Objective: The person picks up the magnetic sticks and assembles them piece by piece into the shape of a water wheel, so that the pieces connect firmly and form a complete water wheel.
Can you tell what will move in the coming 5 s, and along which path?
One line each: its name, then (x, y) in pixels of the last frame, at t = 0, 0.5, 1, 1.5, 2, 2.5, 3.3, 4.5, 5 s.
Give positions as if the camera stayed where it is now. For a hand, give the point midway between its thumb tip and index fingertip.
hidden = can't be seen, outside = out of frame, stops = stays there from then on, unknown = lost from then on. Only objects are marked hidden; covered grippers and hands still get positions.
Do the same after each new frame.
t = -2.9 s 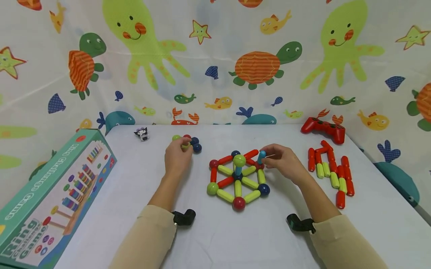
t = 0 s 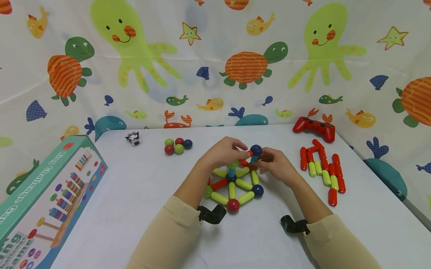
light blue magnetic stick: (254, 159) (254, 160) (254, 160) (241, 150) hidden hidden hidden hidden hidden
dark blue magnetic ball: (256, 150) (256, 150) (256, 150) (242, 139) stops
red magnetic stick: (304, 164) (304, 164) (304, 164) (304, 164) (304, 164) (304, 164) hidden (245, 154) (246, 155)
red magnetic stick: (303, 153) (303, 153) (303, 153) (303, 153) (303, 153) (303, 153) (293, 162) (301, 166) (301, 167)
left hand: (245, 153) (227, 157) (206, 163) (202, 168) (231, 156) stops
right hand: (250, 160) (265, 168) (254, 190) (252, 172) (269, 163) (305, 170) (290, 173) (240, 156) (254, 150)

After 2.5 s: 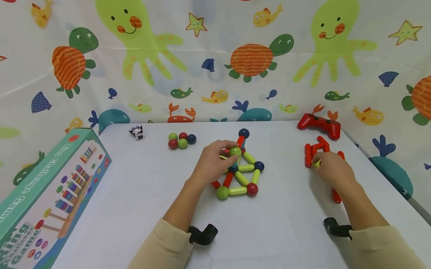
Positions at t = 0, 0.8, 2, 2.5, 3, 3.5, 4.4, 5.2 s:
red magnetic stick: (308, 161) hidden (250, 150) stops
red magnetic stick: (308, 149) (298, 159) (307, 163) (306, 165) (305, 166) (282, 156) (261, 158) (262, 158)
right hand: (310, 167) (294, 170) (244, 152) (259, 146) (296, 168) (276, 161) (259, 157) (258, 158)

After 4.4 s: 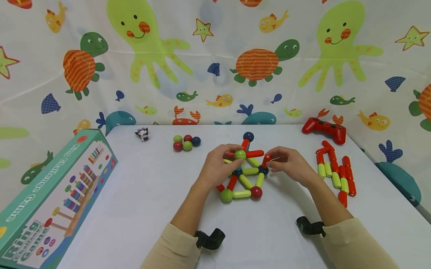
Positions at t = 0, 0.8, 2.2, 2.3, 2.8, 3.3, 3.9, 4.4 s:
red magnetic ball: (178, 146) (179, 146) (270, 142) (273, 144) (269, 153) stops
left hand: (239, 154) (172, 139) (268, 142) (271, 144) (269, 152) (265, 153) (234, 138) (220, 153)
right hand: (263, 160) (263, 161) (263, 161) (263, 161) (262, 161) (262, 162) (264, 166) (255, 188)

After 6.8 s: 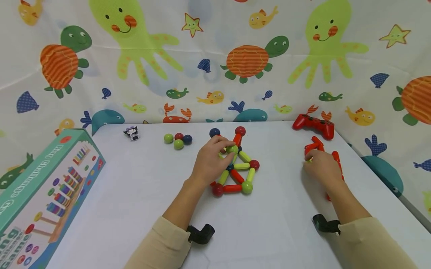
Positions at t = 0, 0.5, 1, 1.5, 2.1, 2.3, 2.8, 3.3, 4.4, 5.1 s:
lime green magnetic stick: (310, 161) (299, 165) (276, 156) (247, 150) stops
red magnetic stick: (302, 155) (299, 155) (301, 158) (304, 160) (303, 160) (302, 160) (301, 160) (284, 158) (257, 157) (256, 158)
red magnetic stick: (311, 147) (298, 148) stops
left hand: (232, 149) (231, 149) (231, 150) (232, 150) (232, 150) (232, 149) (232, 150) (232, 150) (188, 138) (176, 142)
right hand: (301, 164) (292, 167) (272, 156) (244, 148) (260, 139) (277, 145) (291, 160) (277, 160) (253, 157) (252, 158)

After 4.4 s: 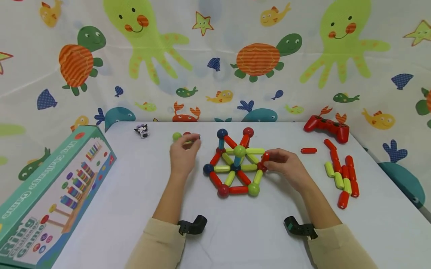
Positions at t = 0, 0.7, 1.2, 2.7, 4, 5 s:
lime green magnetic ball: hidden (186, 143) (186, 141) (269, 152) stops
left hand: (196, 138) (184, 141) (183, 137) (267, 152) (209, 145) (211, 150)
right hand: (261, 159) (259, 160) (257, 161) (259, 161) (261, 176) (248, 189)

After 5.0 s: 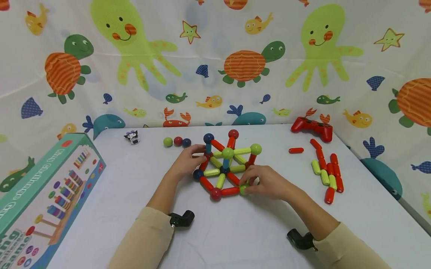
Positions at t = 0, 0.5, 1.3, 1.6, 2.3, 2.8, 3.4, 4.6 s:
red magnetic ball: (233, 134) (225, 131) stops
lime green magnetic stick: (242, 151) (242, 143) stops
red magnetic stick: (252, 159) (248, 149) stops
lime green magnetic ball: (256, 149) (252, 137) stops
red magnetic stick: (296, 151) (296, 151) (296, 151) (290, 155) (249, 151) stops
left hand: (202, 153) (199, 158) (199, 141) (230, 147) (231, 151) (200, 146) (201, 138) (202, 139)
right hand: (238, 190) (250, 177) (293, 152) (284, 157) (240, 152) (237, 152) (237, 152) (310, 168)

